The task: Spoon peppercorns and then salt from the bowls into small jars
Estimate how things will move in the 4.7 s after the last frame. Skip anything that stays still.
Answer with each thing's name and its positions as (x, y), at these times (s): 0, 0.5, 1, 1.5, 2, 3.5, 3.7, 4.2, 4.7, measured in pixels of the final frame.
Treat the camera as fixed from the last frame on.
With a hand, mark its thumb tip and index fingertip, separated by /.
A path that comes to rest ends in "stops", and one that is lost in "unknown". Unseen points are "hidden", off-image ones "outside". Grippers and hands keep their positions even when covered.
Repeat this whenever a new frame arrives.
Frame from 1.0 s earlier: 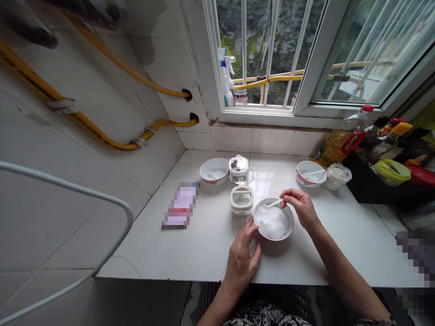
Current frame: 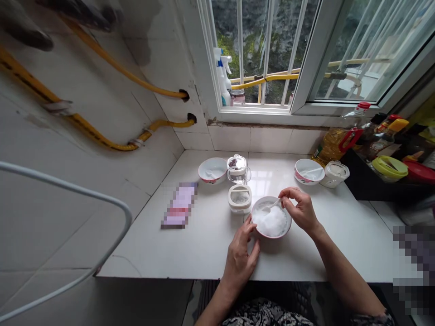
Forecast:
small white plastic spoon: (273, 206) (264, 215) (269, 208) (269, 208) (262, 195) (268, 208) (265, 213) (268, 208) (245, 198)
right hand: (284, 197)/(279, 201) (275, 204)/(271, 209) (281, 199)/(276, 203) (280, 199)/(276, 203) (276, 190)/(273, 191) (279, 200)/(275, 203) (276, 203)/(273, 207) (279, 197)/(276, 200) (264, 200)/(255, 202)

